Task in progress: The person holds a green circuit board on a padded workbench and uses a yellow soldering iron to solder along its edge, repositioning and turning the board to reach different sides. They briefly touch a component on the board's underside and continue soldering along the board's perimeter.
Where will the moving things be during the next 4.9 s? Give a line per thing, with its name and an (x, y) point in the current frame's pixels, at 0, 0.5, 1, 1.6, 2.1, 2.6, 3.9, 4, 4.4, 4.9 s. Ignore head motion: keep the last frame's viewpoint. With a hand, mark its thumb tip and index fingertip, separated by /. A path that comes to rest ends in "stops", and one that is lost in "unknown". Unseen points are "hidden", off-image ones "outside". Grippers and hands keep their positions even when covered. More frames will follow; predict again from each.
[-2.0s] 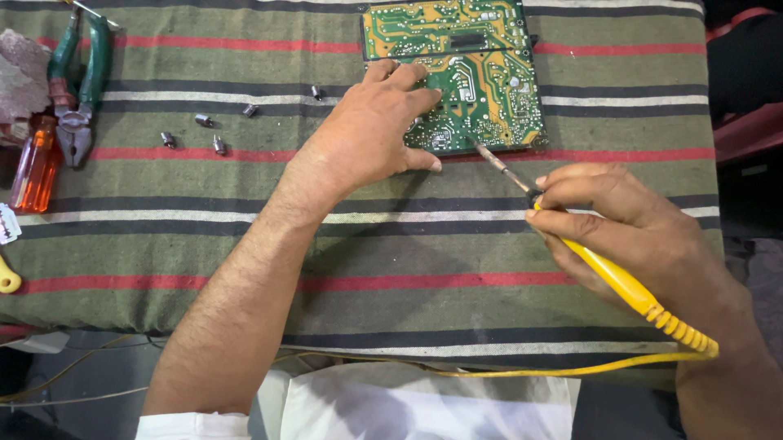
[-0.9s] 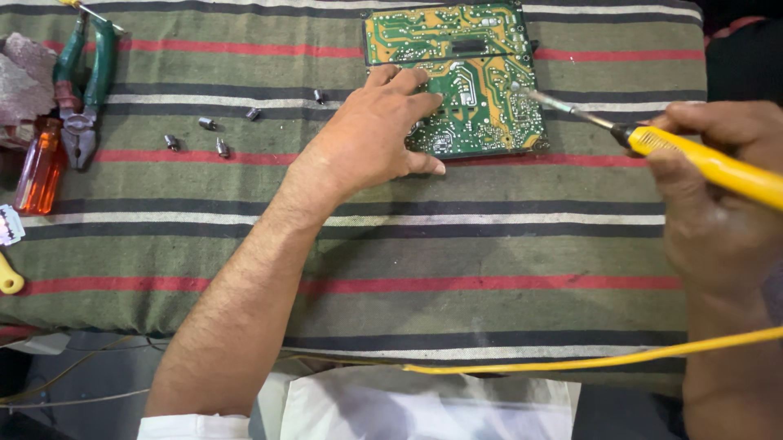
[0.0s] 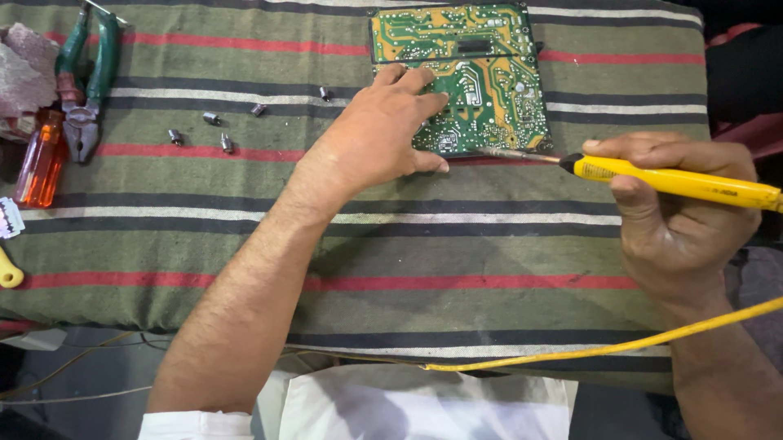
yellow soldering iron: (630, 175) (619, 175) (630, 160) (675, 158) (692, 216) (639, 184) (620, 191) (617, 192) (613, 196) (612, 200)
right hand: (611, 176)/(655, 162) (594, 174)/(636, 162) (604, 153)/(643, 141) (681, 131)/(711, 138) (669, 191)/(692, 186) (608, 179)/(646, 163) (578, 186)/(615, 173) (575, 189)/(612, 176) (573, 193)/(609, 178) (570, 198)/(606, 183)

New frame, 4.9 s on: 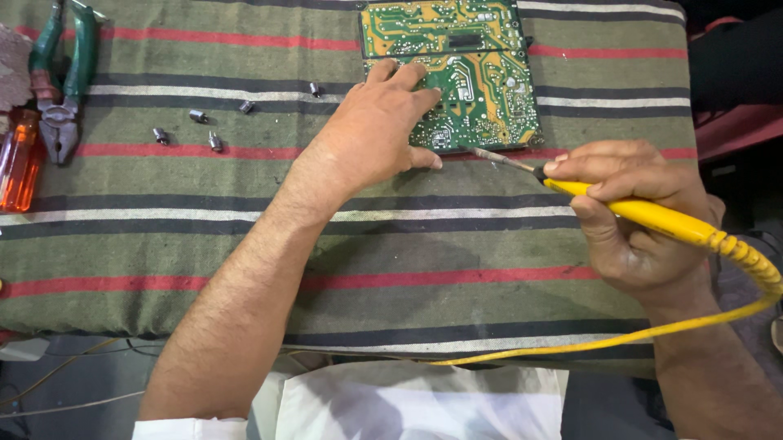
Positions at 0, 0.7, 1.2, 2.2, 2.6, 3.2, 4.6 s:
yellow soldering iron: (607, 202) (591, 206) (588, 158) (612, 155) (660, 150) (680, 143) (650, 140)
left hand: (435, 170)/(435, 96) (436, 167)/(435, 94) (434, 166)/(434, 94) (437, 166)/(436, 91) (442, 163)/(435, 94) (451, 158)/(448, 159) (446, 166)/(423, 54)
right hand: (566, 201)/(601, 185) (536, 203)/(568, 190) (523, 157)/(554, 143) (546, 149)/(582, 135) (601, 142)/(649, 124) (637, 125)/(692, 120) (628, 134)/(642, 118)

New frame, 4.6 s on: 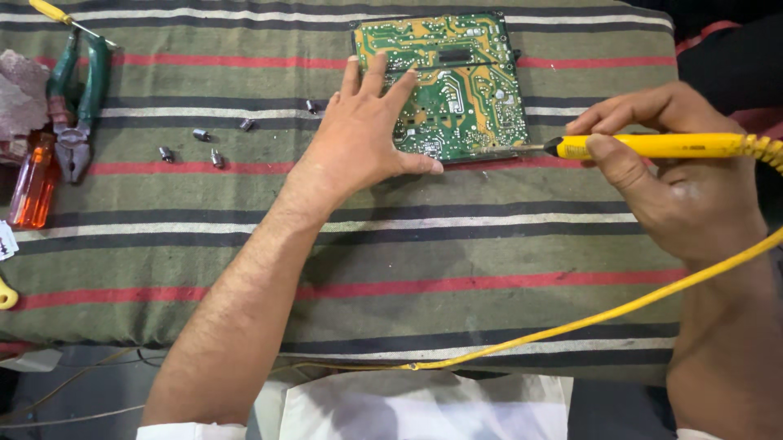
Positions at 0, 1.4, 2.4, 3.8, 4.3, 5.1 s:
yellow soldering iron: (618, 147) (615, 152) (579, 188) (652, 94) (704, 71) (550, 174)
left hand: (436, 176)/(410, 72) (430, 170)/(428, 76) (430, 170)/(431, 76) (400, 102)/(358, 91) (390, 74)/(368, 55) (354, 31)/(370, 25)
right hand: (597, 141)/(609, 126) (591, 136)/(588, 139) (542, 175)/(549, 171) (632, 81)/(635, 92) (728, 61)/(707, 69) (535, 171)/(538, 151)

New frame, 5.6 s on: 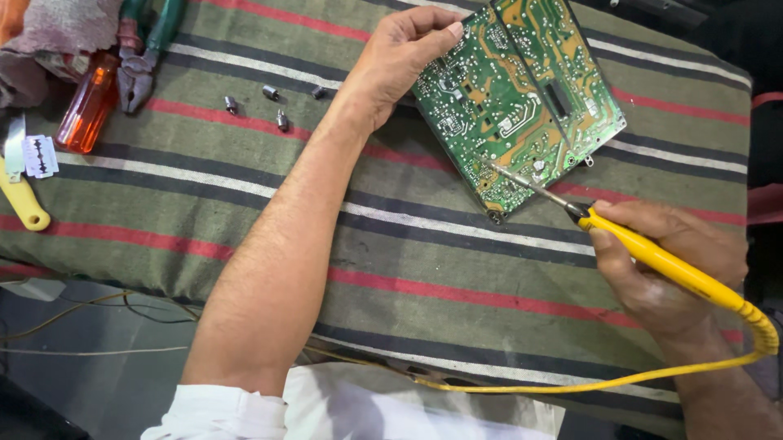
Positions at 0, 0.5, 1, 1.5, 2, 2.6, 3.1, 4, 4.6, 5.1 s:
green circuit board: (516, 100) (519, 106) (520, 109) (520, 111) stops
yellow soldering iron: (623, 240) (617, 244) (616, 247) (595, 270) (581, 279) (573, 293) (585, 290) (572, 294) (556, 312) (565, 313)
left hand: (466, 23)/(479, 21) (467, 30)/(482, 25) (469, 32)/(484, 29) (469, 35)/(484, 32) (466, 37)/(480, 34) (466, 42)/(478, 39) stops
right hand: (597, 225)/(607, 204) (588, 227)/(599, 208) (588, 230)/(601, 213) (568, 250)/(577, 236) (558, 261)/(568, 242) (550, 275)/(553, 255) (563, 267)/(573, 251) (545, 277)/(551, 259) (530, 285)/(539, 271) (537, 286)/(541, 270)

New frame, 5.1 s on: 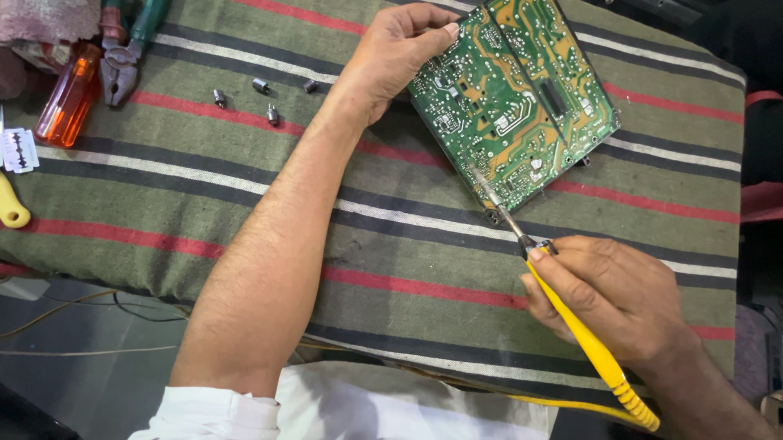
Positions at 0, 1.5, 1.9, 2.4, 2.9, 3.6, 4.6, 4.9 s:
yellow soldering iron: (557, 299) (559, 301) (542, 308) (546, 318) (553, 308) (545, 305) (558, 299) (585, 274)
right hand: (529, 273)/(533, 255) (534, 278)/(536, 257) (520, 279)/(522, 264) (518, 288)/(528, 268) (530, 274)/(529, 262) (521, 280)/(525, 260) (534, 273)/(540, 257) (560, 250)/(566, 233)

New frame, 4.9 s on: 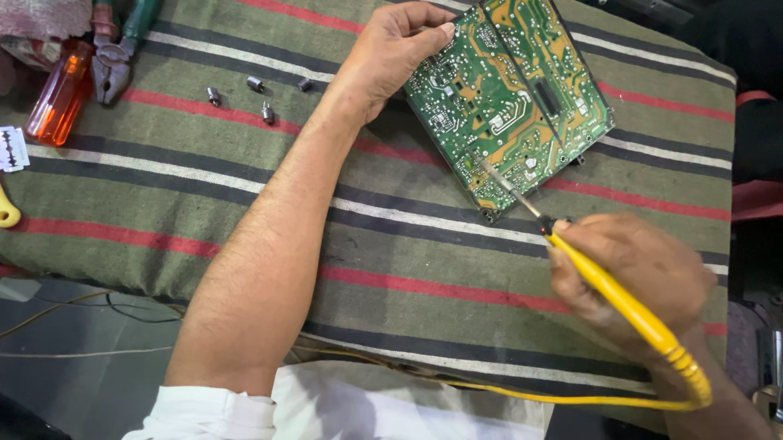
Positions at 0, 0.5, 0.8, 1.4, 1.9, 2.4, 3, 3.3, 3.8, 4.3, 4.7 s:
yellow soldering iron: (584, 265) (592, 255) (663, 208) (649, 204) (645, 203) (642, 161) (631, 155) (629, 157) (633, 155) (630, 155) (645, 154)
left hand: (452, 29)/(463, 26) (457, 28)/(466, 24) (461, 25)/(472, 19) (462, 25)/(473, 19) (460, 24)/(471, 18) (463, 25)/(475, 18) (468, 21)/(478, 14) stops
right hand: (558, 242)/(565, 224) (572, 237)/(577, 216) (648, 182)/(638, 190) (633, 179)/(622, 188) (630, 179)/(618, 189) (653, 142)/(633, 163) (647, 136)/(620, 152) (646, 136)/(621, 157) (651, 137)/(625, 155) (649, 135)/(622, 153) (662, 128)/(635, 148)

